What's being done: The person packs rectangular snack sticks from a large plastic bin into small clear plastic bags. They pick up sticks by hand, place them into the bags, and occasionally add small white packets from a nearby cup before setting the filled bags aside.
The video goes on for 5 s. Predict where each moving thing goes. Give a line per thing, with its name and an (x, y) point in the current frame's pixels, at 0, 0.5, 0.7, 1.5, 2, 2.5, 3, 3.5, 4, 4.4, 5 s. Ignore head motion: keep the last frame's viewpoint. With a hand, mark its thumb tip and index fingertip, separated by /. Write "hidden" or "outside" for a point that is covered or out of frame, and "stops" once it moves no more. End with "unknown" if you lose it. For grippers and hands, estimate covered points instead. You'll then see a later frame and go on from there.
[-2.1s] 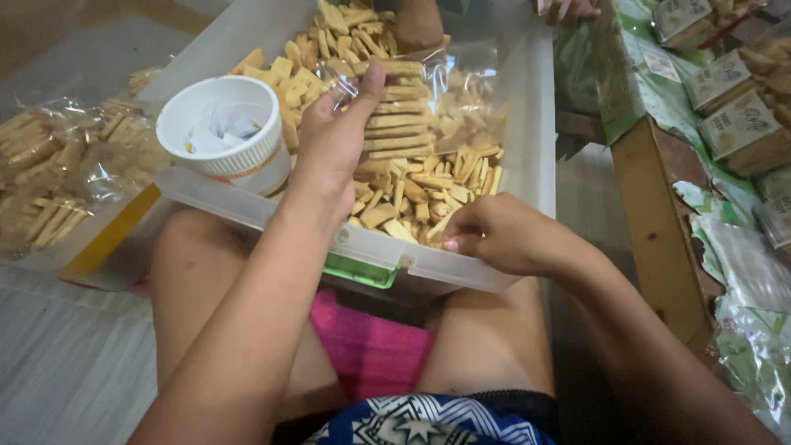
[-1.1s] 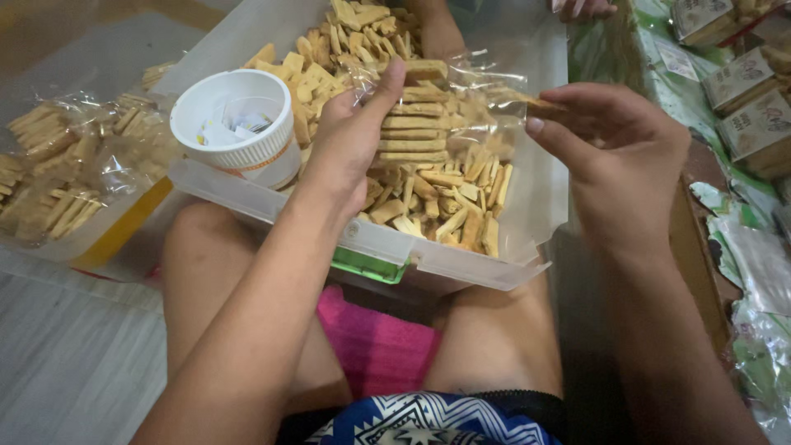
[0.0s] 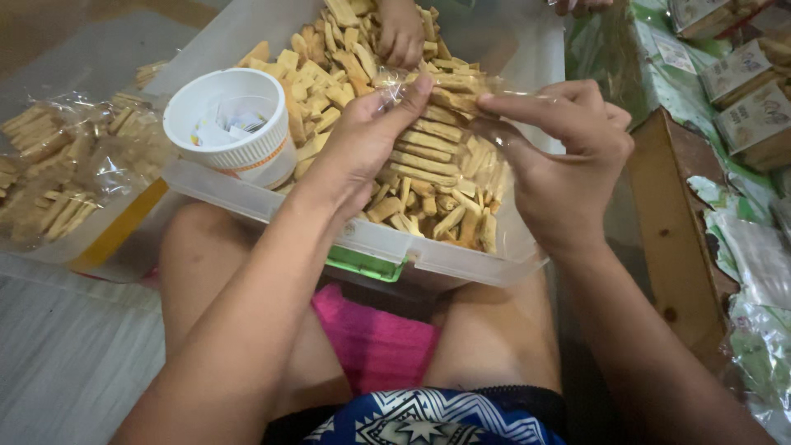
clear plastic bag of snack sticks: (439, 130) (444, 132) (447, 137) (451, 150) (448, 154) (409, 112) (415, 107) (403, 98) (419, 111) (421, 119) (428, 121)
browned snack stick: (457, 103) (458, 102) (456, 109) (465, 123) hidden hidden hidden hidden hidden hidden hidden
pale snack stick: hidden hidden hidden hidden hidden hidden hidden hidden (545, 90) (564, 91) (569, 103)
left hand: (423, 81)/(440, 102) (425, 80)/(448, 93) (436, 87)/(456, 100) (449, 105)/(462, 116) (467, 120)/(474, 118) (398, 89)/(399, 93) (400, 98)/(397, 82) (387, 83)/(385, 72) (399, 90)/(408, 90) (401, 96)/(409, 97) (415, 100)/(426, 104)
right hand: (482, 127)/(490, 103) (518, 133)/(501, 106) (508, 120)/(501, 122) (489, 135)/(506, 128) (479, 136)/(497, 126) (546, 98)/(543, 88) (442, 189)/(439, 176) (433, 247)/(437, 235) (546, 111)/(546, 98) (570, 104)/(569, 90) (593, 102)/(578, 107)

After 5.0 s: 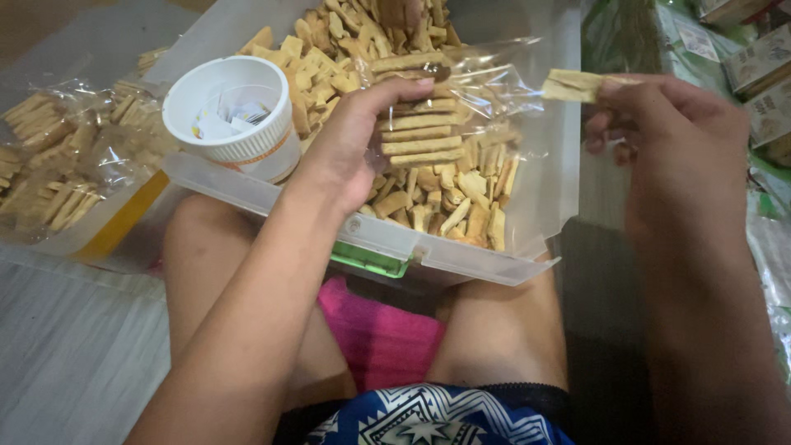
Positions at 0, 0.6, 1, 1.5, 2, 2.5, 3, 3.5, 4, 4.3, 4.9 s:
clear plastic bag of snack sticks: (433, 108) (446, 120) (444, 127) (442, 123) (430, 118) (430, 104) (439, 103) (433, 95) (441, 100) (437, 96) (423, 93)
pale snack stick: (583, 87) (516, 104) (511, 104) (503, 108) (462, 186) hidden hidden hidden hidden hidden hidden
left hand: (418, 85)/(430, 89) (438, 101)/(454, 106) (440, 103)/(456, 112) (437, 98)/(451, 108) (417, 98)/(427, 104) (419, 85)/(424, 81) (424, 83)/(431, 78) (422, 78)/(427, 71) (430, 82)/(437, 77) (423, 79)/(425, 73) (411, 75)/(419, 74)
right hand: (610, 85)/(593, 92) (530, 137)/(543, 107) (522, 117)/(537, 85) (519, 123)/(540, 103) (499, 58)/(509, 52) (411, 94)/(411, 86) (403, 70)/(383, 51) unknown

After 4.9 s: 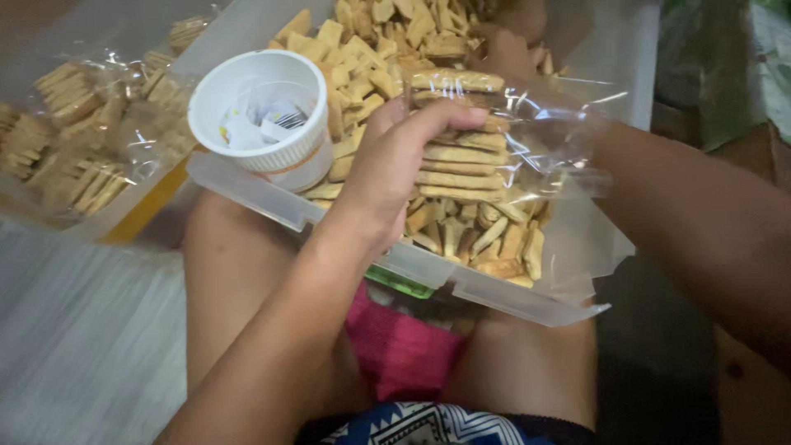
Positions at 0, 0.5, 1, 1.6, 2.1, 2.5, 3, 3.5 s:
clear plastic bag of snack sticks: (480, 136) (477, 143) (495, 164) (522, 189) (512, 206) (492, 209) (495, 213) (492, 218)
pale snack stick: hidden (647, 66) (618, 161) (613, 197) (555, 214) (517, 215) (521, 212) (514, 215)
left hand: (469, 115)/(477, 113) (451, 110)/(468, 114) (475, 132)/(490, 135) (498, 163)/(507, 166) (500, 162)/(514, 172) (492, 118)/(470, 198) (500, 117)/(482, 194) (508, 122)/(526, 171)
right hand: (477, 54)/(482, 29) (643, 88)/(631, 85) (647, 184)/(651, 162) (644, 213)/(651, 201) (594, 236)/(606, 227) (555, 234)/(568, 225) (563, 234)/(571, 217) (548, 240)/(554, 224)

